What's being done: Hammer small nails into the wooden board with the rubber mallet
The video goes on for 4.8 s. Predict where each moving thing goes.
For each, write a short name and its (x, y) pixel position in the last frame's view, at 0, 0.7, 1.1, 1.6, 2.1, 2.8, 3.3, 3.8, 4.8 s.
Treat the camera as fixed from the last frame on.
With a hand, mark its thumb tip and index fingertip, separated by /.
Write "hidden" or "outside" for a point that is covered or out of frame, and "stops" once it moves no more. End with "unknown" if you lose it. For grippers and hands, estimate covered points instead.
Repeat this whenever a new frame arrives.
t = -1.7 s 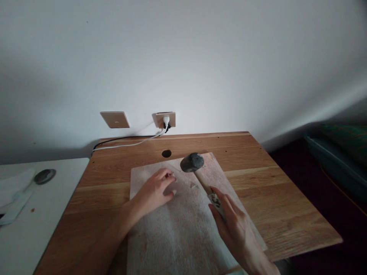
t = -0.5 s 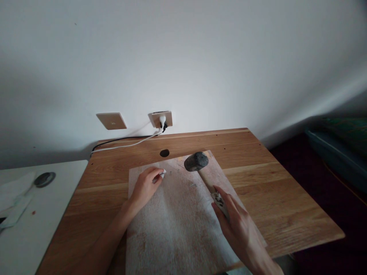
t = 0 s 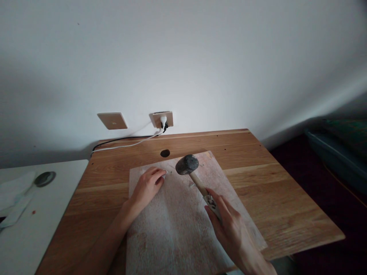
rubber mallet with black head and pale handle: (200, 184) (198, 184) (189, 185) (183, 184) (183, 185) (183, 187) (219, 183) (225, 185) (197, 196)
small metal nail: (192, 185) (192, 185) (192, 185) (192, 185) (192, 185) (192, 185) (192, 185) (198, 185) (157, 177)
left hand: (159, 177)/(167, 175) (160, 175)/(167, 174) (159, 177)/(165, 167) (159, 177)/(164, 168) (158, 176)/(163, 165) (159, 177)/(163, 165) (177, 185)/(184, 179) (191, 192)/(200, 188) (154, 177)/(157, 178)
right hand: (210, 207)/(205, 190) (209, 206)/(204, 190) (200, 204)/(194, 189) (194, 202)/(188, 188) (195, 204)/(187, 190) (195, 205)/(188, 191) (225, 204)/(223, 192) (228, 207)/(227, 199) (207, 224)/(201, 206)

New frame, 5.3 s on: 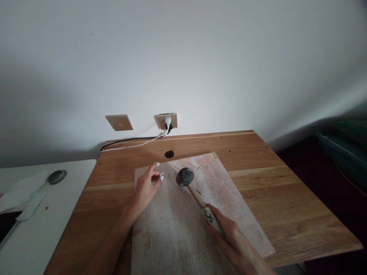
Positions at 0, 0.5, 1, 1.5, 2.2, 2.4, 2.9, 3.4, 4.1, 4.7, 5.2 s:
rubber mallet with black head and pale handle: (198, 197) (184, 185) (183, 185) (180, 188) (179, 189) (193, 187) (232, 186) (217, 185) (198, 187) (185, 189) (173, 189)
small metal nail: hidden hidden hidden (197, 193) (197, 193) (200, 193) (209, 195) (158, 179) (154, 178) stops
left hand: (158, 178)/(159, 166) (157, 179)/(160, 166) (157, 179)/(160, 167) (157, 179)/(160, 166) (157, 179)/(161, 167) (159, 179)/(159, 167) (202, 195)/(205, 198) (155, 181)/(160, 179) (151, 181)/(156, 179) (151, 180)/(156, 176) (150, 181)/(153, 173)
right hand: (209, 225)/(202, 205) (195, 212)/(190, 194) (193, 211)/(188, 193) (190, 213)/(185, 195) (190, 215)/(184, 196) (202, 214)/(197, 196) (237, 215)/(235, 202) (223, 214)/(220, 197) (205, 217)/(201, 200) (194, 216)/(188, 198) (184, 214)/(176, 196)

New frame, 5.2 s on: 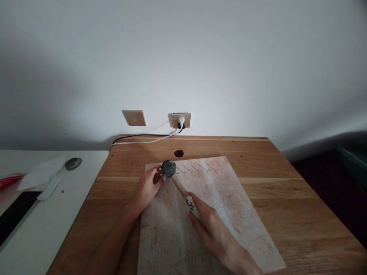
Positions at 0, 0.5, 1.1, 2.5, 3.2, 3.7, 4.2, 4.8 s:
rubber mallet with black head and pale handle: (181, 188) (179, 189) (191, 192) (296, 210) stops
pale square wooden board: (197, 210) (197, 210) (197, 210) (197, 210) (273, 205) (280, 207) stops
piece of white tape: hidden hidden hidden (152, 206) (231, 197) (245, 236) (222, 272) (260, 264)
piece of white tape: hidden hidden hidden (143, 200) (226, 188) (234, 225) (208, 271) (176, 254)
left hand: (159, 177)/(163, 169) (159, 178)/(162, 169) (158, 178)/(161, 166) (152, 226)/(152, 208) (227, 213)/(234, 200) (223, 241)/(232, 224) outside/(208, 267) outside/(181, 250)
right hand: (192, 214)/(185, 194) (192, 216)/(185, 196) (200, 224)/(192, 205) (225, 235)/(222, 223) (309, 224)/(299, 216) (262, 256)/(259, 242) (227, 270)/(223, 270) (277, 270)/(259, 264)

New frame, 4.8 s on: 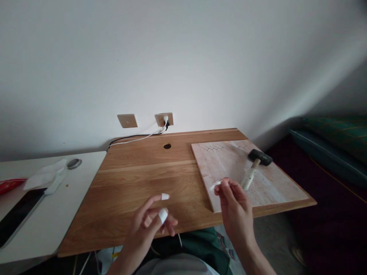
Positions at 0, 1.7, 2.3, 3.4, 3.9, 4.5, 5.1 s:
piece of white tape: (165, 196) (180, 207) (182, 212) (197, 236) (186, 241) (172, 243) (158, 245)
right hand: (222, 183)/(216, 188) (179, 213)/(176, 210) (181, 213)/(180, 214) (206, 241)/(199, 236) (193, 246)/(187, 243) (162, 261)/(150, 260) (158, 243)/(157, 246)

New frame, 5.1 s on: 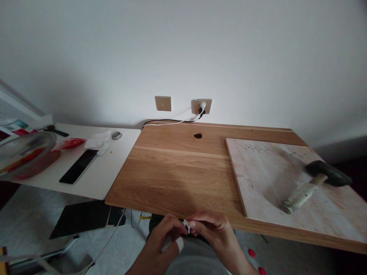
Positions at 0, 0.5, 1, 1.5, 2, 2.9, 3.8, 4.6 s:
pale square wooden board: (292, 182) (292, 182) (292, 182) (292, 182) (292, 182) (287, 181) (215, 184) (215, 180)
piece of white tape: (186, 225) (188, 224) (185, 224) (129, 151) hidden hidden hidden hidden
left hand: (184, 241)/(186, 239) (179, 247)/(190, 244) (185, 231)/(187, 218) (130, 150)/(133, 154) unknown
right hand: (189, 224)/(186, 226) (188, 226)/(186, 228) (185, 222)/(185, 223) (194, 203)/(187, 200) (222, 213)/(214, 209) (294, 200)/(303, 187) (220, 217)/(223, 194) (237, 151)/(238, 152)

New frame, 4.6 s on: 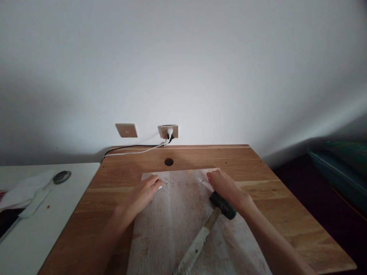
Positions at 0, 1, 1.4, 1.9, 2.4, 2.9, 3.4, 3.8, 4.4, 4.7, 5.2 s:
pale square wooden board: (189, 224) (189, 224) (189, 224) (189, 224) (189, 224) (189, 224) (189, 224) (189, 224) (189, 224) (187, 227) (155, 218)
left hand: (156, 186)/(160, 190) (160, 186)/(168, 189) (163, 183)/(166, 188) (174, 195)/(172, 198) (169, 184)/(175, 185) (173, 180)/(173, 183) (176, 185)/(181, 182) (177, 180)/(178, 183) (161, 218)/(164, 208) (131, 242)/(139, 225) (95, 253)/(101, 231)
right hand: (207, 180)/(208, 181) (206, 182)/(200, 185) (194, 198)/(192, 203) (195, 183)/(192, 186) (190, 195)/(188, 199) (186, 183)/(187, 184) (190, 190)/(184, 192) (204, 198)/(198, 197) (243, 232)/(241, 216) (234, 238)/(233, 220) (195, 239)/(193, 226)

